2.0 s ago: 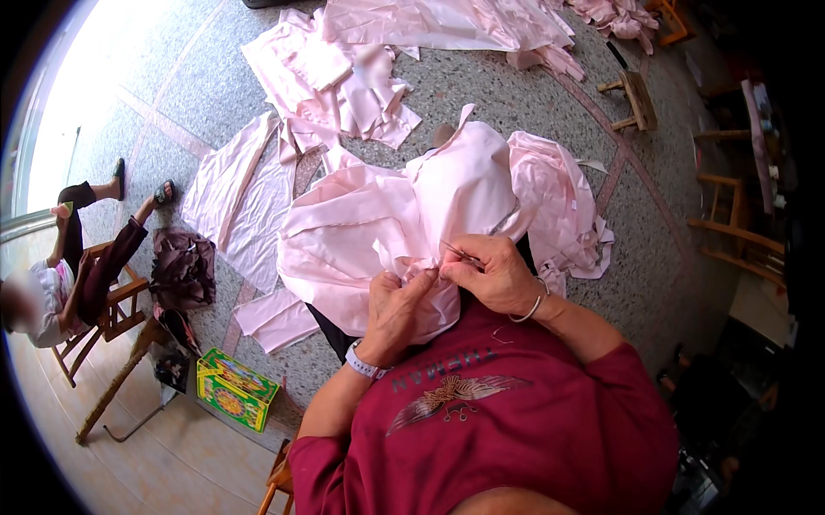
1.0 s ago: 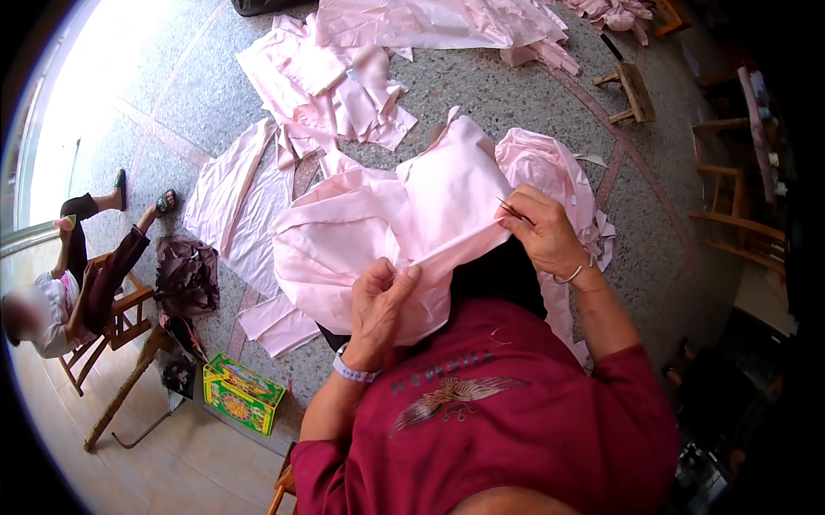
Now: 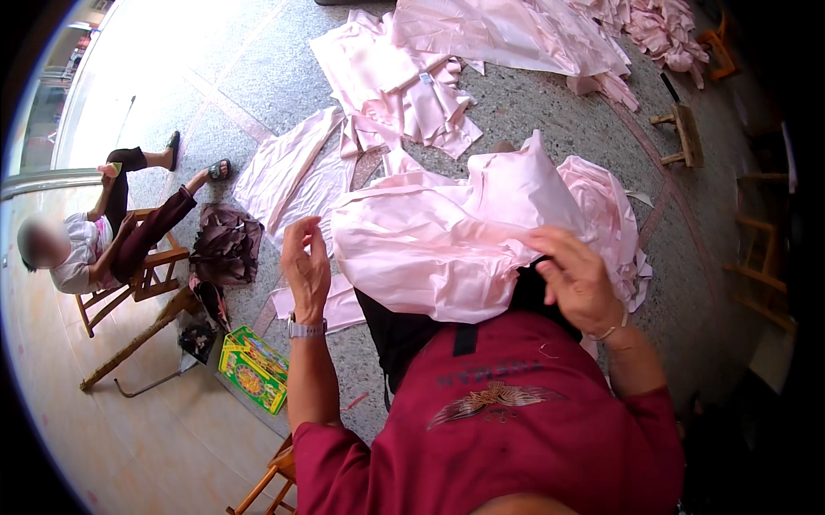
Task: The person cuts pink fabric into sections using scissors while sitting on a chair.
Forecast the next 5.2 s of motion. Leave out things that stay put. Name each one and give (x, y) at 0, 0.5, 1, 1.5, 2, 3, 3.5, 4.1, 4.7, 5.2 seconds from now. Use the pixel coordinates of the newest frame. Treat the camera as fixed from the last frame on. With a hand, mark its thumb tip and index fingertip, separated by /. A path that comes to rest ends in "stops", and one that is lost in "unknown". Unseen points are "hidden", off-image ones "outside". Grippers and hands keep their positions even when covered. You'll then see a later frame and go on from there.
pink fabric garment: (451, 234) (448, 235) (421, 254) (447, 247) (466, 220) (455, 226) stops
small dark scissors (thread snips): (541, 261) (525, 263) (607, 250) (557, 252) (562, 244) (553, 229) (550, 243) (548, 236) (552, 262) (550, 264)
left hand: (318, 233)/(318, 221) (327, 209)/(331, 210) (284, 376)/(275, 375) (360, 318)/(357, 300) (513, 244)/(515, 236) (520, 235)/(514, 228) (528, 263)/(527, 266) (525, 261)/(529, 266) (518, 251)/(523, 256) (517, 252)/(524, 258)
right hand: (544, 273)/(533, 249) (522, 272)/(519, 256) (590, 237)/(588, 230) (560, 254)/(553, 243) (558, 248)/(553, 233) (542, 234)/(543, 221) (539, 258)/(536, 236) (539, 249)/(536, 229) (557, 271)/(547, 265) (554, 272)/(544, 264)

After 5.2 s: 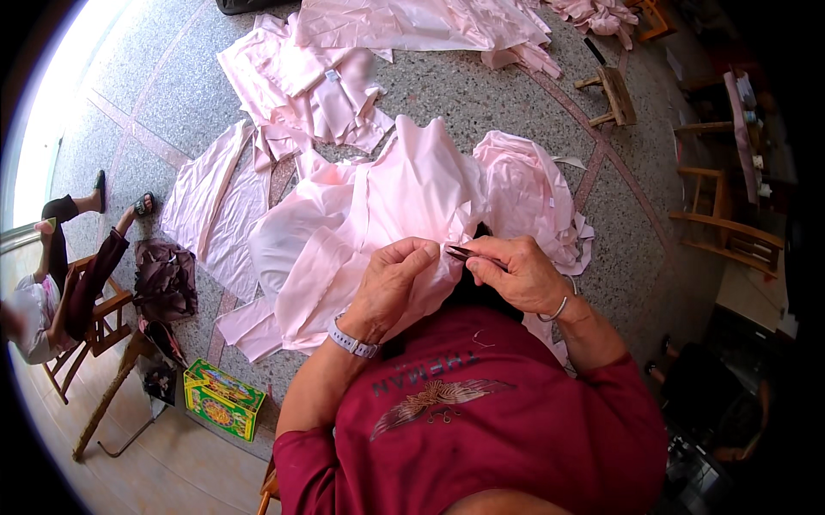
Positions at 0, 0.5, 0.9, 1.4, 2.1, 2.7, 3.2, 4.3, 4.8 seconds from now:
pink fabric garment: (361, 234) (359, 234) (359, 234) (360, 235) (354, 238) (351, 239) (351, 236) (344, 244) (338, 248)
small dark scissors (thread snips): (468, 255) (463, 254) (462, 228) (464, 227) (432, 279) (430, 280) (421, 279) (431, 332) (449, 223)
left hand: (431, 248)/(440, 251) (432, 252)/(444, 256) (434, 247)/(443, 251) (419, 273)/(416, 266) (400, 269)/(408, 273) (398, 271)/(406, 274) (402, 271)/(411, 275) (401, 278)/(402, 283) (380, 274)/(382, 280)
right hand: (473, 262)/(462, 255) (467, 261)/(460, 257) (464, 237)/(463, 242) (456, 240)/(461, 233) (440, 288)/(425, 278) (440, 288)/(423, 274) (429, 287)/(431, 298) (436, 342)/(435, 340) (441, 234)/(430, 217)

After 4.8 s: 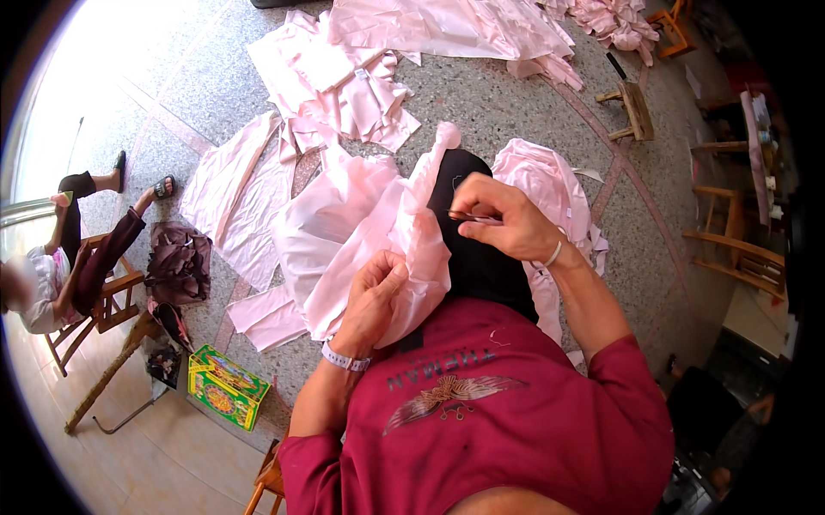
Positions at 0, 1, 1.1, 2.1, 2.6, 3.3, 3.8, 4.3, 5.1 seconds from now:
pink fabric garment: (363, 237) (397, 215) (399, 214) (409, 213) (409, 214) (399, 221) (396, 219) (398, 218) (389, 220)
small dark scissors (thread snips): (474, 218) (525, 213) (526, 214) (512, 207) (510, 211) (504, 229) (498, 226) (496, 237) (486, 251)
left hand: (404, 264)/(404, 271) (462, 290)/(459, 287) (462, 287)/(459, 284) (480, 228)/(476, 228) (472, 215)/(477, 220) (461, 223)/(466, 226) (478, 253)/(468, 233) (470, 237)/(465, 229) (456, 231)/(466, 239)
right hand: (466, 228)/(457, 211) (509, 227)/(513, 211) (508, 229)/(512, 213) (500, 216)/(500, 201) (498, 212)/(498, 197) (491, 238)/(496, 243) (486, 238)/(488, 232) (489, 243)/(488, 231) (490, 265)/(482, 259)

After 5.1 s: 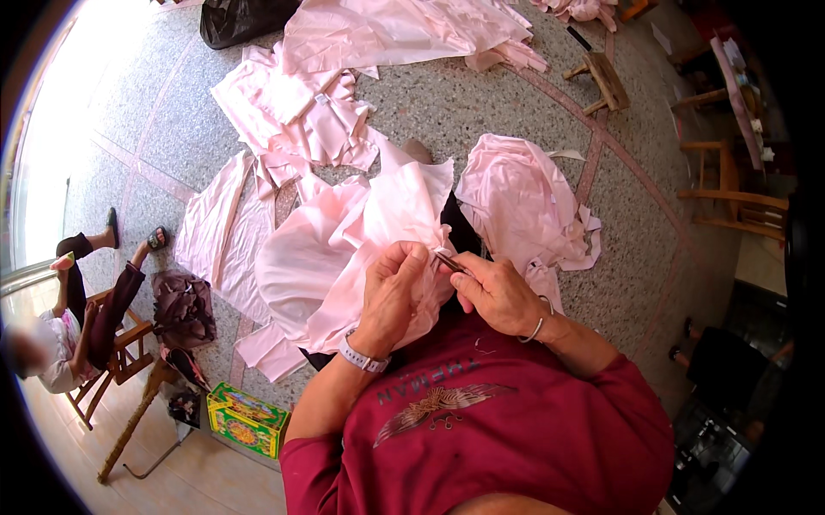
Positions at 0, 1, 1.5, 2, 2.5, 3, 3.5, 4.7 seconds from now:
small dark scissors (thread snips): (452, 264) (473, 240) (479, 247) (475, 247) (470, 235) (447, 263) (445, 261) (475, 227)
left hand: (418, 249)/(431, 255) (427, 258)/(435, 263) (421, 252)/(426, 262) (436, 259)/(434, 262) (425, 253)/(430, 258) (415, 250)/(423, 254) (415, 250)/(424, 254) (424, 257)/(431, 259)
right hand: (457, 277)/(450, 272) (459, 256)/(466, 265) (465, 258)/(471, 256) (463, 256)/(470, 254) (462, 240)/(468, 234) (455, 276)/(447, 265) (452, 271)/(444, 263) (459, 247)/(455, 252)

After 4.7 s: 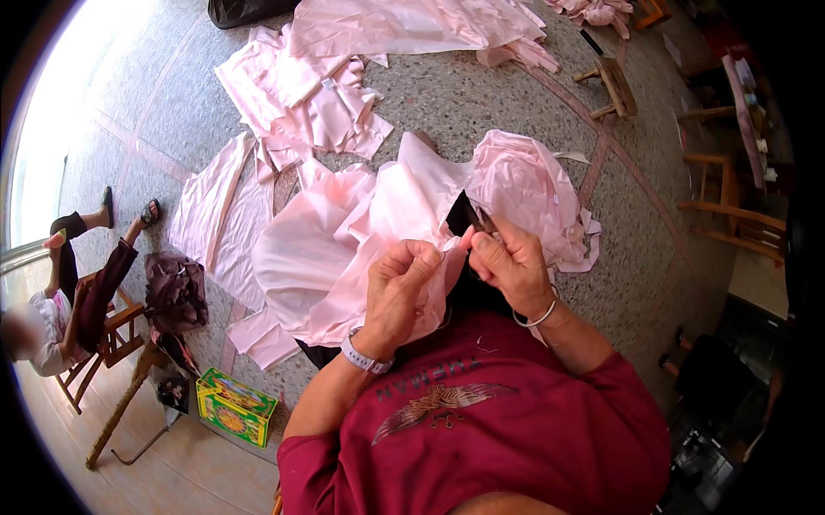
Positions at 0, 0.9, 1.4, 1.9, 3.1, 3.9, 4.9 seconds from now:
small dark scissors (thread snips): (486, 224) (461, 220) (498, 226) (484, 243) (484, 239) (475, 240) (457, 252)
left hand: (431, 251)/(438, 254) (441, 262)/(437, 255) (445, 262)/(439, 264) (446, 260)/(449, 258) (443, 256)/(448, 258) (447, 260)/(439, 252) (430, 245)/(440, 250)
right hand: (469, 244)/(464, 248) (444, 241)/(456, 239) (471, 242)/(474, 240) (458, 263)/(463, 240) (466, 249)/(466, 240) (464, 250)/(465, 247) (467, 261)/(465, 249)

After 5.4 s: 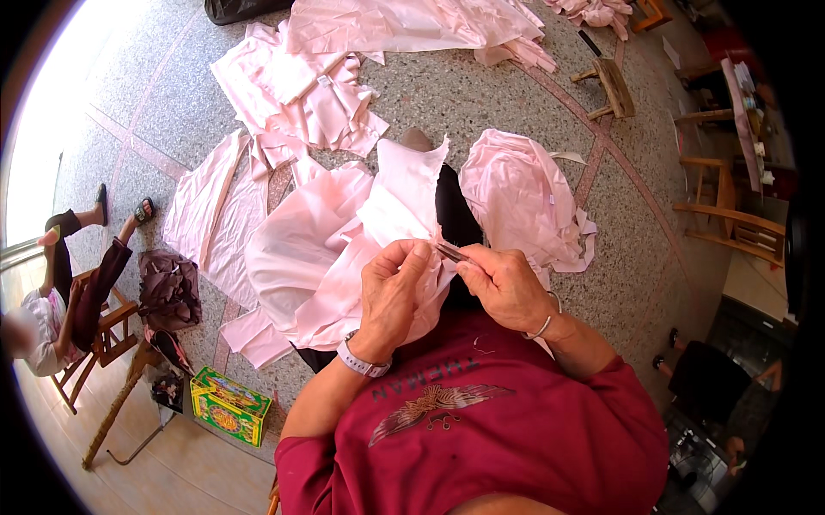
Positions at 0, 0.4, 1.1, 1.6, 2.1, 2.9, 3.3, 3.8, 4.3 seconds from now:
pink fabric garment: (348, 247) (347, 247) (348, 247) (347, 246) (347, 246) (347, 247) (348, 248) (356, 243) (372, 239)
small dark scissors (thread snips): (454, 254) (452, 251) (452, 251) (452, 249) (451, 249) (451, 248) (453, 241) (475, 245) (485, 241)
left hand: (422, 246)/(433, 251) (421, 245)/(435, 250) (421, 247)/(432, 246) (422, 247)/(432, 246) (422, 248)/(432, 246) (418, 247)/(428, 249) (421, 250)/(426, 254) (449, 250)/(444, 244) (449, 245)/(455, 252)
right hand: (461, 267)/(458, 261) (459, 264)/(461, 261) (458, 265)/(465, 268) (457, 263)/(463, 265) (457, 263)/(461, 263) (455, 265)/(456, 258) (437, 251)/(439, 244) (466, 250)/(470, 248) (487, 261)/(485, 247)

